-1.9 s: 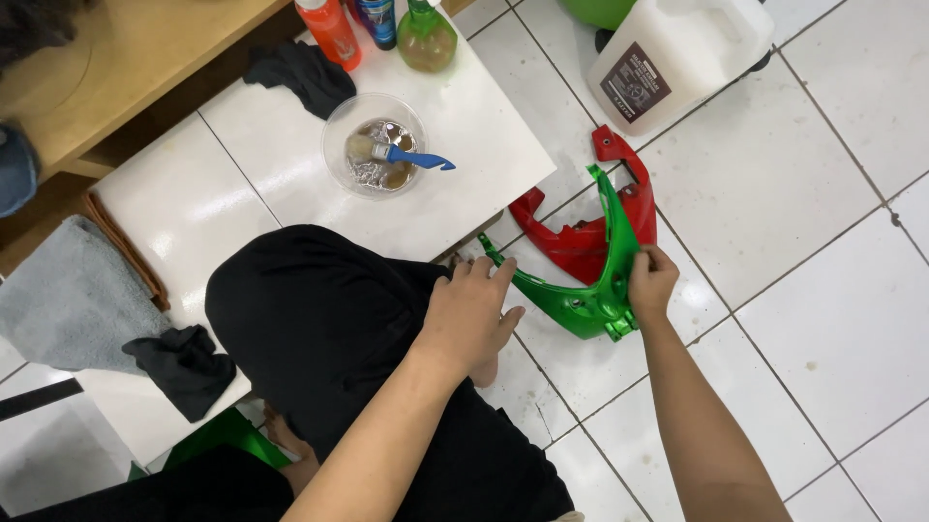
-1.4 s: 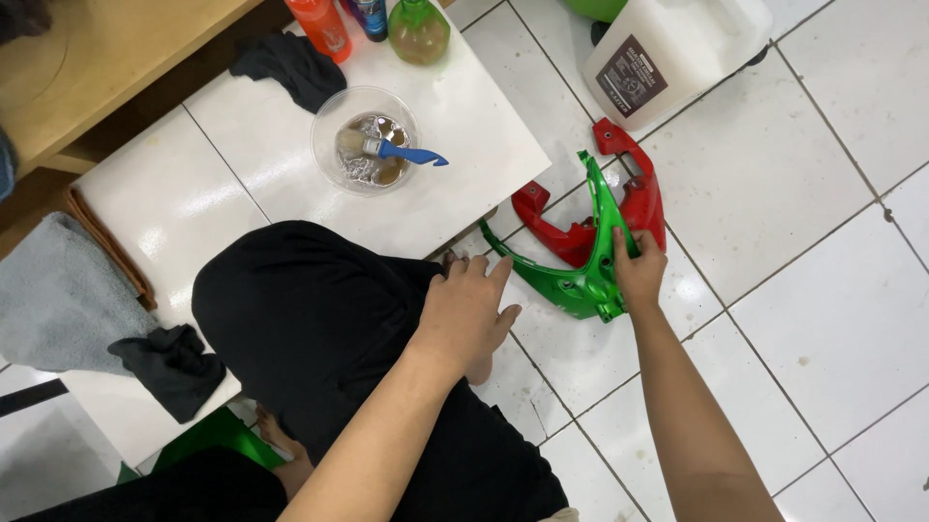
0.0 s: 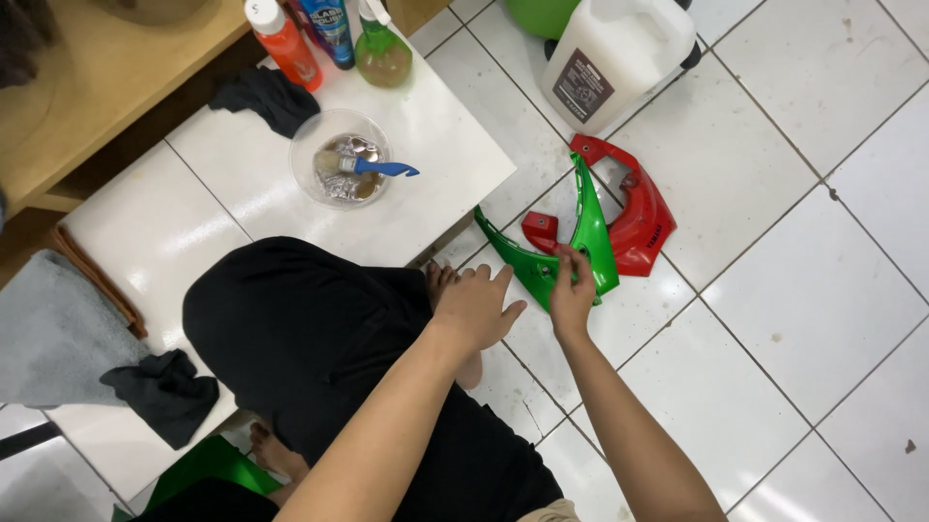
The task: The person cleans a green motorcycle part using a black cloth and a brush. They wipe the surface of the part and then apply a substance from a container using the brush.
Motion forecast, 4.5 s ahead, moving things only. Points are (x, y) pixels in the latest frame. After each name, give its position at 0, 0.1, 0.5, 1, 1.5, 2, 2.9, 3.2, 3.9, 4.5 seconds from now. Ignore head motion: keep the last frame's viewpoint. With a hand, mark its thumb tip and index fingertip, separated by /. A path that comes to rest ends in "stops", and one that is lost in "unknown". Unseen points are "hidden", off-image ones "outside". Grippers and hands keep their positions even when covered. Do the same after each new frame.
small green V-shaped motorcycle panel: (578, 261) (588, 282) (588, 282) (588, 282) hidden hidden hidden hidden hidden hidden
black cloth: (165, 393) (165, 393) (165, 393) (165, 393) (194, 308) (224, 219) (287, 249) (264, 205) (197, 253) (200, 208)
left hand: (518, 302)/(506, 272) (517, 285)/(500, 253) (323, 185)/(317, 182) (38, 361)/(80, 331) outside outside outside outside outside outside
right hand: (568, 256)/(562, 250) (551, 259)/(541, 246) (390, 201)/(375, 187) (159, 317)/(152, 314) (204, 409)/(175, 390) (243, 243)/(245, 229) (313, 290)/(299, 247) (282, 228)/(274, 197) (215, 292)/(198, 265) (244, 228)/(226, 211)

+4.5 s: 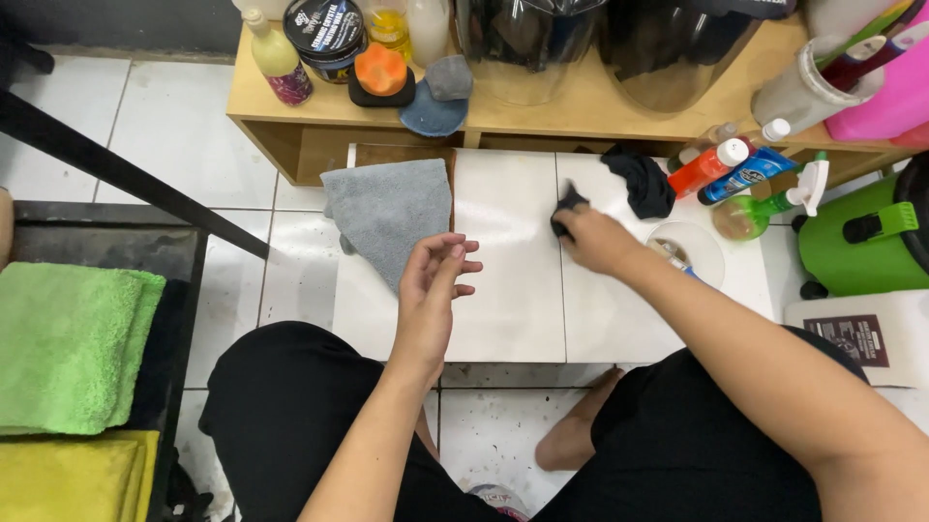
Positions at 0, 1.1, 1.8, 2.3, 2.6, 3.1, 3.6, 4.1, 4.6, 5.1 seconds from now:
black cloth: (568, 210) (447, 252) (447, 252) (447, 252) (447, 252) (447, 252) (447, 252) (447, 252) (447, 252) (457, 239)
green motorcycle fender with black tip: (281, 434) (281, 434) (281, 434) (299, 472) (286, 491) (278, 495) (300, 497) (305, 408) (309, 338) (386, 247)
left hand: (459, 247)/(464, 243) (289, 338)/(267, 306) (330, 411)/(272, 406) (308, 418)/(288, 428) (283, 448)/(257, 467) (281, 473)/(259, 499) (280, 508)/outside (276, 395)/(251, 411) (345, 313)/(285, 294) (303, 233)/(283, 228)
right hand: (564, 240)/(557, 219) (446, 297)/(437, 297) (379, 344)/(371, 352) (367, 329)/(354, 346) (354, 319)/(336, 332) (369, 333)/(351, 314) (380, 344)/(360, 329) (375, 308)/(352, 298) (413, 243)/(383, 238) (509, 207)/(469, 198)

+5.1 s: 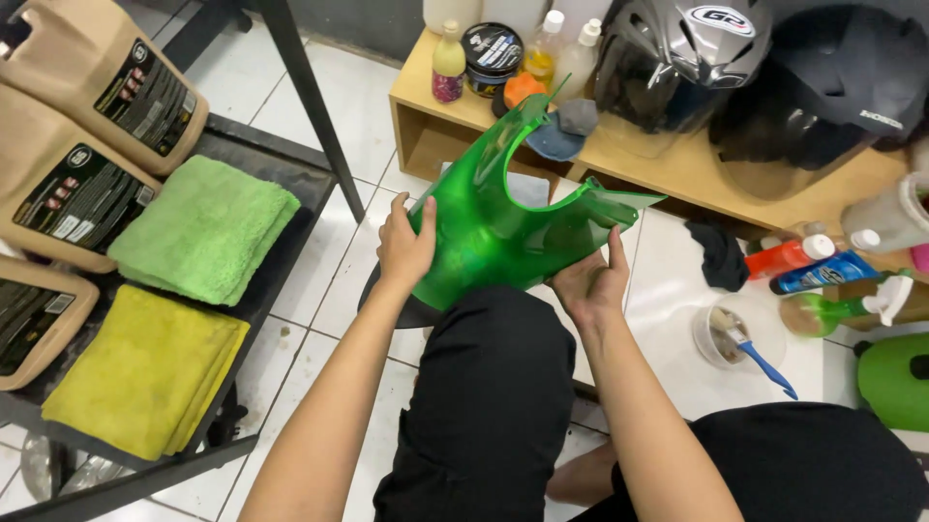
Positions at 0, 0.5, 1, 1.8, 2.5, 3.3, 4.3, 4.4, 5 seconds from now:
black cloth: (552, 244) (564, 236) (576, 228) (566, 207) (568, 231) (678, 236) (643, 201) (584, 215) (623, 182)
green motorcycle fender with black tip: (491, 232) (615, 211) (637, 293) (629, 312) (602, 303) (631, 290) stops
left hand: (431, 199)/(408, 194) (587, 122)/(549, 129) (571, 219)/(569, 233) (541, 188)/(544, 203) (544, 221)/(540, 234) (615, 225)/(614, 241) (562, 201)/(561, 181) (527, 217)/(531, 196) (633, 258)/(656, 214)
right hand: (614, 224)/(577, 210) (794, 203)/(734, 190) (794, 220)/(759, 245) (749, 253)/(713, 265) (701, 239)/(681, 266) (697, 245)/(693, 222) (805, 246)/(802, 224) (797, 294)/(793, 278) (757, 383)/(757, 363)

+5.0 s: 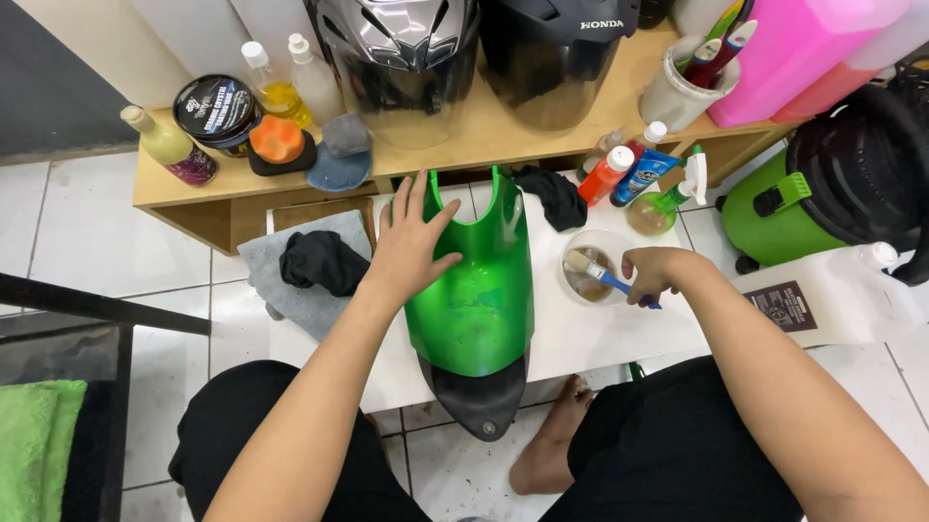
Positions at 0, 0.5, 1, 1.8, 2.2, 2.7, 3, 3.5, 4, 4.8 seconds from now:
blue-handled brush: (610, 278) (603, 271) (615, 254) (613, 258) (609, 251) (609, 247) (610, 248) (611, 241) (512, 271) (472, 293)
left hand: (458, 258)/(456, 205) (463, 249)/(450, 221) (473, 241)/(450, 223) (424, 274)/(424, 233) (419, 275)/(412, 239) (416, 275)/(408, 239) (416, 276)/(408, 240) (414, 273)/(405, 240) (378, 277)/(364, 245) (382, 281)/(372, 248)
right hand: (633, 304)/(629, 282) (624, 271)/(621, 272) (631, 251)/(638, 250) (622, 255)/(622, 250) (615, 235)/(614, 237) (614, 232)/(618, 238) (616, 231)/(618, 239) (622, 222)/(624, 228) (533, 247)/(533, 254) (488, 290)/(486, 286)

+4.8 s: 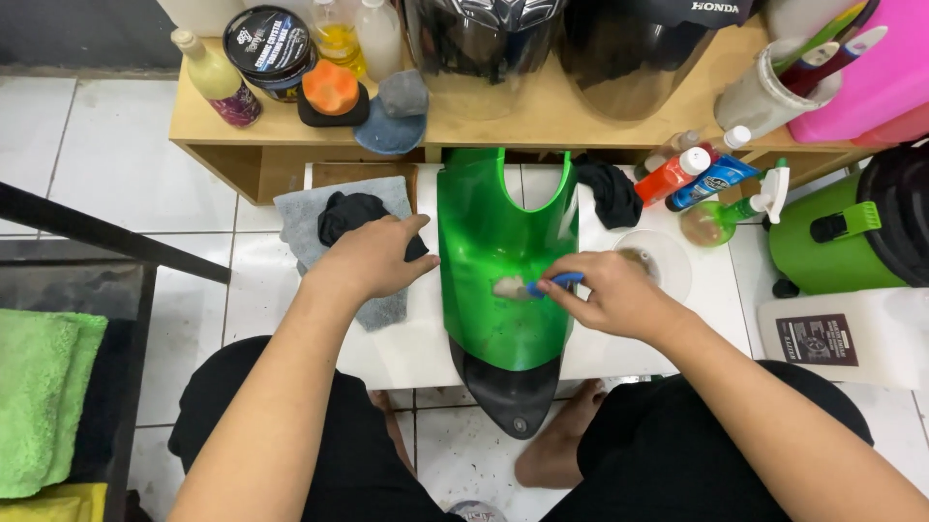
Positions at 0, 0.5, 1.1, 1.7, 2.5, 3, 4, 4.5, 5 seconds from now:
blue-handled brush: (534, 287) (542, 271) (511, 290) (491, 292) (474, 262) (476, 233) (437, 170) (461, 152) (495, 126)
left hand: (433, 258)/(422, 221) (431, 259)/(419, 223) (427, 259)/(414, 221) (426, 260)/(415, 223) (463, 359)/(458, 355) (502, 419)/(498, 420) (514, 419)/(527, 377) (512, 425)/(504, 390) (510, 426)/(503, 389)
right hand: (545, 285)/(543, 280) (548, 271)/(547, 268) (517, 295)/(515, 291) (495, 300)/(495, 297) (471, 265)/(476, 263) (466, 225)/(485, 238) (426, 175)/(450, 177) (444, 147)/(484, 156) (487, 115)/(531, 133)

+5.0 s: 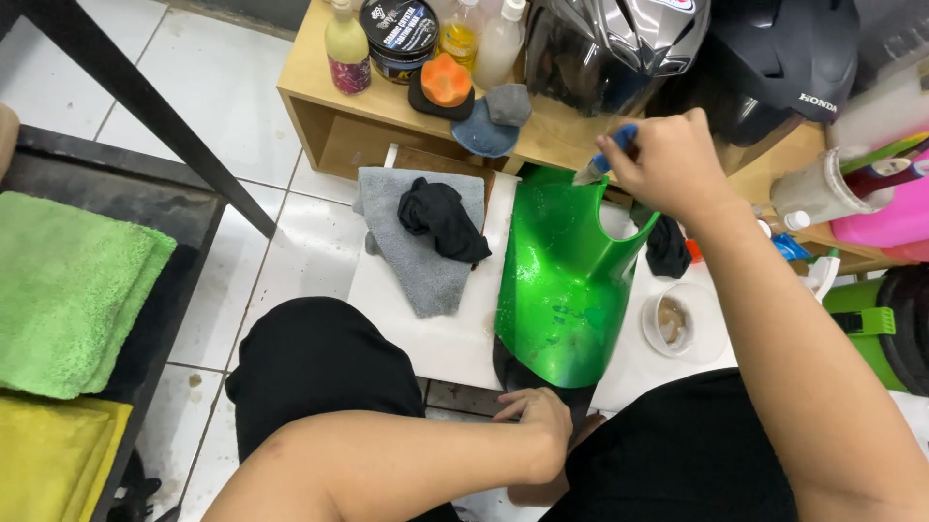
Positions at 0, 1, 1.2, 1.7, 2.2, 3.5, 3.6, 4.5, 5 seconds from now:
blue-handled brush: (605, 155) (591, 207) (596, 237) (589, 273) (620, 285) (579, 341) (577, 324) (568, 356) (599, 327)
left hand: (533, 441)/(530, 404) (535, 430)/(527, 405) (529, 443)/(527, 407) (527, 437)/(524, 413) (532, 436)/(511, 422) (512, 435)/(493, 438) (509, 434)/(492, 437) (505, 431)/(488, 431) (505, 435)/(486, 440)
right hand: (601, 143)/(638, 170) (591, 191)/(606, 200) (597, 236)/(603, 243) (594, 286)/(591, 276) (628, 301)/(623, 289) (578, 337)/(578, 338) (579, 330)/(576, 323) (565, 349)/(563, 354) (603, 327)/(597, 322)

